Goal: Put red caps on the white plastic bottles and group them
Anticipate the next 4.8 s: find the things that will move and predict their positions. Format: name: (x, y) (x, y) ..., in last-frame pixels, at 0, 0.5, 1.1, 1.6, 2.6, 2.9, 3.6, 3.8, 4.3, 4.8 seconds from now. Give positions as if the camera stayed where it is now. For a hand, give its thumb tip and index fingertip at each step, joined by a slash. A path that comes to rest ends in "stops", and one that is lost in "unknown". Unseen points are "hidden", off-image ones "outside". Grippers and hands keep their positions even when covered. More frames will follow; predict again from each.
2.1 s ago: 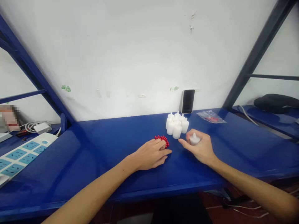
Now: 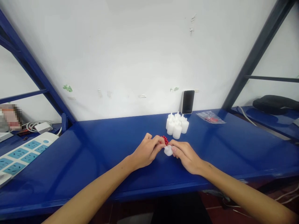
white nozzle lid: (169, 150) (141, 136) stops
white nozzle lid: hidden (180, 152) hidden hidden (178, 153) (172, 151) (170, 150) stops
small red cap: hidden hidden hidden hidden (168, 154) hidden hidden hidden hidden (163, 146)
left hand: (163, 144)/(163, 146) (143, 130)/(138, 134) (164, 152)/(167, 147) (164, 153)/(168, 149) (167, 156)/(171, 154) (166, 150)/(171, 148) (166, 154)/(171, 153) (167, 155)/(171, 153) (161, 142)/(161, 142) (166, 150)/(169, 148)
right hand: (170, 147)/(172, 155) (172, 151)/(175, 157) (175, 145)/(180, 155) (174, 146)/(179, 156) (175, 158)/(179, 159) (166, 154)/(167, 157) (165, 151)/(166, 160) (166, 152)/(170, 162) (168, 145)/(172, 156) (165, 148)/(169, 156)

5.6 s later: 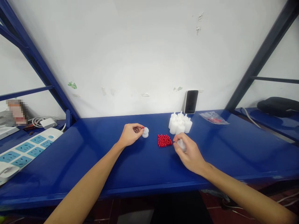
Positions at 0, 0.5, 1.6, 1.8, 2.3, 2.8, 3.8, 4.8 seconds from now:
white nozzle lid: (181, 144) (184, 147) hidden hidden (176, 146) (146, 126) (146, 129) (146, 129)
small red cap: hidden hidden hidden hidden (169, 143) (160, 137) (146, 125) (146, 125)
left hand: (145, 130)/(145, 129) (146, 127)/(146, 126) (176, 158)/(182, 157) (176, 157)/(180, 154) (169, 147)/(170, 145) (145, 123)/(143, 123) (160, 146)/(162, 147) (162, 149)/(166, 146)
right hand: (176, 143)/(175, 144) (181, 149)/(182, 155) (172, 154)/(179, 161) (173, 154)/(179, 163) (173, 151)/(174, 149) (179, 149)/(178, 152) (183, 147)/(181, 152) (178, 147)/(182, 154)

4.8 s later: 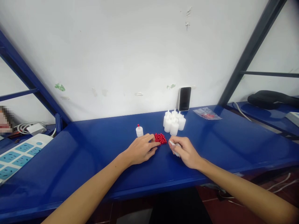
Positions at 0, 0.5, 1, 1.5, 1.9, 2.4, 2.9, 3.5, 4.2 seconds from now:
white nozzle lid: (176, 147) (176, 147) (177, 145) (174, 138) (170, 150) (169, 146) (167, 142) (139, 122) (139, 128)
small red cap: hidden (161, 149) (161, 150) (162, 152) (161, 149) (161, 145) (161, 141) (134, 120) hidden
left hand: (156, 148)/(160, 146) (159, 151)/(163, 149) (159, 152)/(163, 148) (161, 152)/(164, 152) (163, 150)/(168, 148) (165, 151)/(170, 151) (161, 142)/(163, 140) (135, 121)/(137, 119) (140, 127)/(143, 122)
right hand: (171, 145)/(176, 152) (171, 146)/(175, 153) (171, 143)/(175, 149) (170, 138)/(166, 136) (167, 153)/(162, 153) (165, 150)/(163, 154) (169, 141)/(165, 144) (169, 140)/(166, 141) (169, 139)/(166, 146)

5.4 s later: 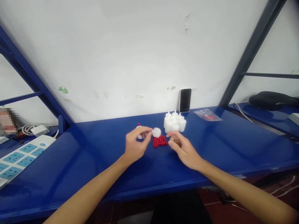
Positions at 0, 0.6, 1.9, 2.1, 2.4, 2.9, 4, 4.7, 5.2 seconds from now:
white nozzle lid: (156, 132) (140, 126) (134, 124) stops
white nozzle lid: hidden hidden (180, 143) (178, 136) (177, 138) (176, 139) (176, 140) (173, 149) (171, 149)
small red cap: hidden (137, 124) (133, 119) stops
small red cap: hidden hidden hidden hidden hidden hidden (160, 154) (161, 157) (165, 148)
left hand: (150, 133)/(152, 131) (139, 123)/(141, 120) (155, 145)/(156, 146) (154, 147)/(157, 145) (155, 148)/(159, 147) (155, 149)/(158, 147) (160, 155)/(162, 156) (162, 157)/(164, 158) (164, 149)/(168, 143)
right hand: (168, 142)/(166, 140) (182, 126)/(180, 124) (175, 143)/(174, 143) (174, 137)/(172, 140) (173, 139)/(172, 143) (172, 139)/(171, 142) (171, 140)/(172, 144) (170, 149)/(169, 151) (164, 150)/(166, 151)

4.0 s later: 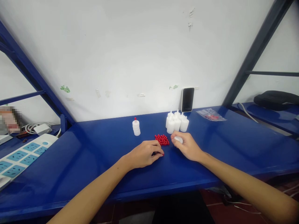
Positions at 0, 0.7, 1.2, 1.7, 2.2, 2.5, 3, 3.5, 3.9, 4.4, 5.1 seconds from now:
white nozzle lid: (178, 140) (175, 150) (174, 149) (174, 150) (175, 151) (174, 152) (149, 134) (146, 137) stops
white nozzle lid: hidden hidden hidden hidden hidden hidden (181, 145) (176, 151) hidden hidden (159, 134)
small red cap: (163, 155) (164, 158) (168, 149) hidden hidden hidden (146, 132) (145, 133) (145, 133) (145, 133) hidden
left hand: (162, 156)/(165, 157) (164, 157)/(166, 158) (166, 149)/(171, 144) (167, 151)/(172, 151) (169, 153)/(174, 153) (170, 154)/(174, 152) (147, 133)/(149, 133) (162, 150)/(169, 149) (176, 166)/(177, 167) (169, 161)/(177, 162) (154, 135)/(154, 134)
right hand: (173, 140)/(174, 144) (172, 149)/(171, 152) (166, 151)/(168, 151) (167, 151)/(173, 154) (167, 152)/(172, 156) (167, 152)/(168, 154) (167, 150)/(173, 146) (169, 154)/(173, 156) (170, 169)/(173, 167) (167, 159)/(169, 165) (163, 135)/(161, 136)

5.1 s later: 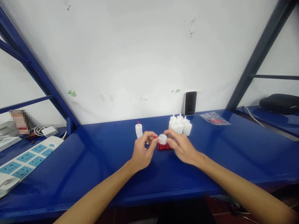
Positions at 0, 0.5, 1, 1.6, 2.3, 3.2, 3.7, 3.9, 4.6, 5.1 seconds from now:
white nozzle lid: (162, 139) (150, 138) (147, 134) stops
white nozzle lid: hidden hidden hidden hidden hidden (163, 135) (165, 142) (159, 137) (146, 127) (147, 132)
small red cap: (156, 137) (146, 134) (146, 131) (146, 131) (146, 131) (146, 131) (146, 131) (146, 131) (146, 131) hidden
small red cap: hidden hidden hidden hidden hidden (156, 136) (160, 141) (155, 136) (141, 125) (145, 130)
left hand: (157, 139)/(157, 138) (147, 134)/(147, 134) (154, 140)/(158, 136) (156, 142)/(162, 139) (157, 142)/(157, 143) (155, 139)/(157, 137) (158, 144)/(162, 141) (159, 145)/(164, 141) (144, 127)/(143, 126) (146, 131)/(147, 127)
right hand: (166, 140)/(164, 140) (180, 138)/(176, 138) (180, 135)/(183, 146) (179, 135)/(183, 145) (175, 134)/(178, 143) (161, 134)/(159, 138) (158, 143)/(162, 146) (160, 142)/(162, 146) (161, 135)/(160, 139) (158, 140)/(165, 144)

